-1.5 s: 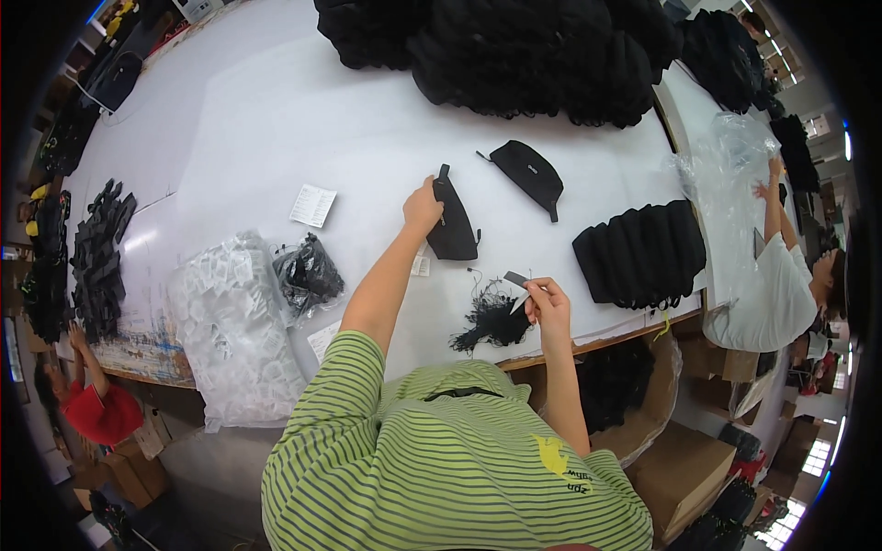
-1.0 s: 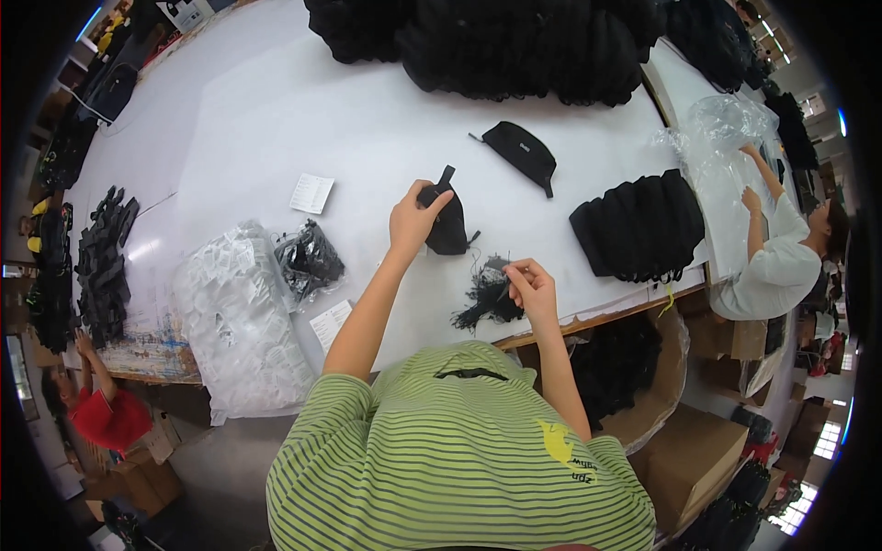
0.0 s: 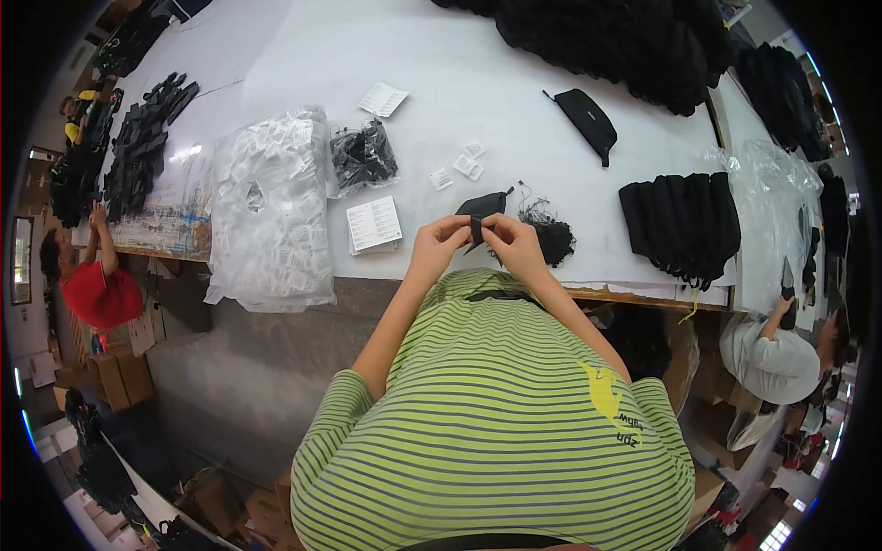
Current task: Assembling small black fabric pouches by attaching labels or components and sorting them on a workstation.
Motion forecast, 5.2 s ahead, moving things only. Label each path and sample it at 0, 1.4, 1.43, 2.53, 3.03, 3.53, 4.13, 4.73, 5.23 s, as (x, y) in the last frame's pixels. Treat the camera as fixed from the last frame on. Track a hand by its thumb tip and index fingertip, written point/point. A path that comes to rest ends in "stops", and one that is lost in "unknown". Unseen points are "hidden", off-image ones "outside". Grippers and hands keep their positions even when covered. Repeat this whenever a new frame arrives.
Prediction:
black zippered fabric pouch: (481, 211) (488, 223) (488, 223) (479, 235) (497, 196) (487, 227) (463, 246) (474, 249) (499, 266)
black and white hang tag: (480, 251) (504, 266) (504, 266) (529, 265) (559, 258) (552, 248) (566, 258) (627, 212) (556, 197)
left hand: (470, 229)/(473, 221) (495, 250)/(493, 248) (494, 249)/(492, 247) (526, 281)/(526, 276) (461, 209)/(471, 202) (467, 235)/(468, 224) (440, 263)/(430, 254) (455, 265)/(441, 250) (480, 287)/(471, 271)
right hand: (484, 229)/(483, 227) (509, 234)/(510, 244) (508, 234)/(509, 243) (495, 231)/(496, 244) (509, 188)/(503, 173) (493, 206)/(494, 210) (562, 260)/(555, 258) (621, 214)/(620, 215) (559, 193)/(553, 222)

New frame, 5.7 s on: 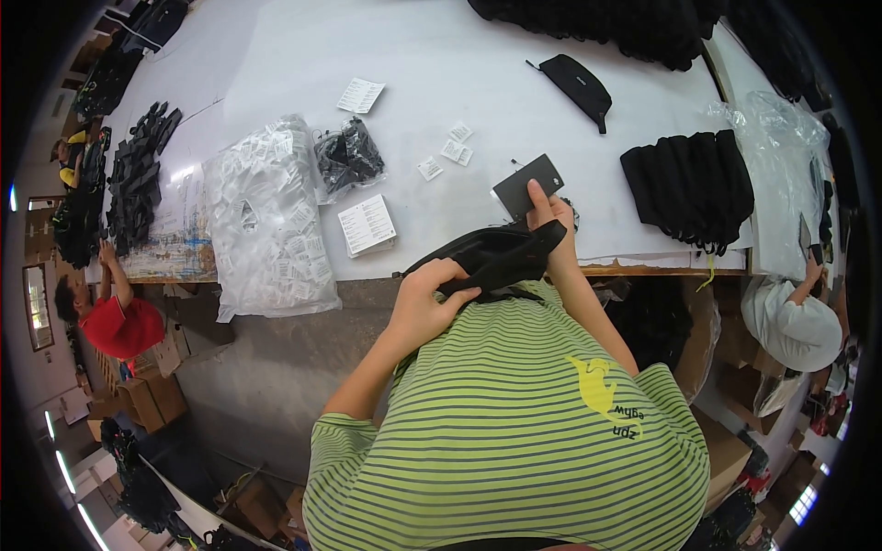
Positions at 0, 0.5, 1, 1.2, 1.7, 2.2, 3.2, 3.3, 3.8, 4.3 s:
black zippered fabric pouch: (489, 259) (491, 234) (515, 232) (520, 215) (478, 178) (485, 192) (467, 186) (463, 175) (494, 227) (512, 249)
left hand: (473, 293)/(465, 279) (497, 269)/(491, 252) (431, 169)/(422, 157) (439, 166)/(433, 157) (455, 167)/(433, 142) (485, 172)/(481, 158) (452, 153)/(464, 153) (446, 153)/(455, 152) (466, 205)/(444, 160) (491, 252)/(505, 221)
right hand: (531, 181)/(532, 210) (507, 241)/(532, 232) (541, 246)/(547, 233) (549, 233)/(554, 223) (510, 203)/(516, 194) (540, 186)/(523, 186) (522, 236)/(523, 219) (538, 200)/(551, 165) (543, 222)/(537, 191) (560, 243)/(562, 229)

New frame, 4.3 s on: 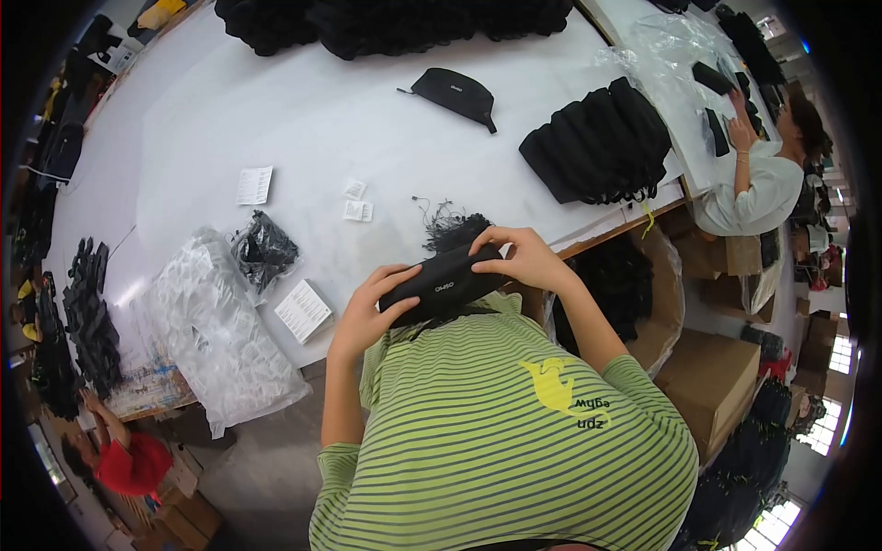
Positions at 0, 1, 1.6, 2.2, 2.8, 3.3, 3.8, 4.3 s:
black zippered fabric pouch: (442, 282) (514, 191) stops
black and white hang tag: (302, 309) (300, 306) (355, 277) (372, 292) (379, 291) (419, 292) (498, 192) (551, 162)
black tag string: hidden (421, 199) (388, 251) (397, 261) (403, 260) (433, 253) (503, 184) (556, 158)
left hand: (416, 306)/(419, 271) (303, 312)/(274, 319) (392, 285)/(348, 254) (384, 283)/(378, 281) (392, 282)/(384, 277) (401, 262)/(412, 260) (484, 163)/(484, 168) (494, 129)/(484, 133)
right hand: (478, 272)/(477, 256) (424, 211)/(429, 208) (391, 258)/(393, 257) (402, 267)/(402, 261) (409, 267)/(411, 261) (437, 257)/(438, 248) (516, 192)/(515, 199) (558, 158)/(556, 163)

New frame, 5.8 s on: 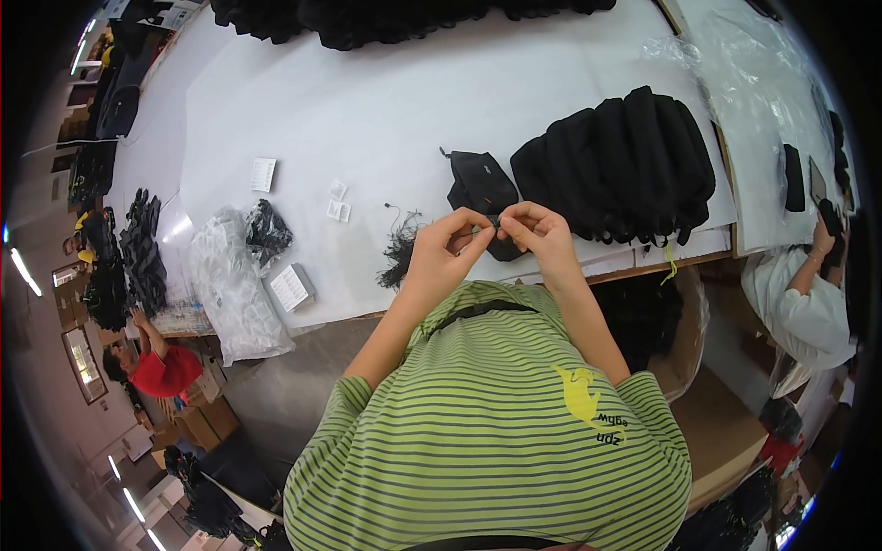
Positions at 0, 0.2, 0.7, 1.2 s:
black zippered fabric pouch: (481, 185) (482, 186) (484, 208) (486, 234)
left hand: (489, 233)/(486, 231) (492, 238)/(487, 233) (526, 280)/(527, 274) (478, 263)/(478, 243)
right hand: (502, 221)/(500, 219) (502, 225)/(499, 220) (490, 211)/(501, 187) (518, 252)/(509, 238)

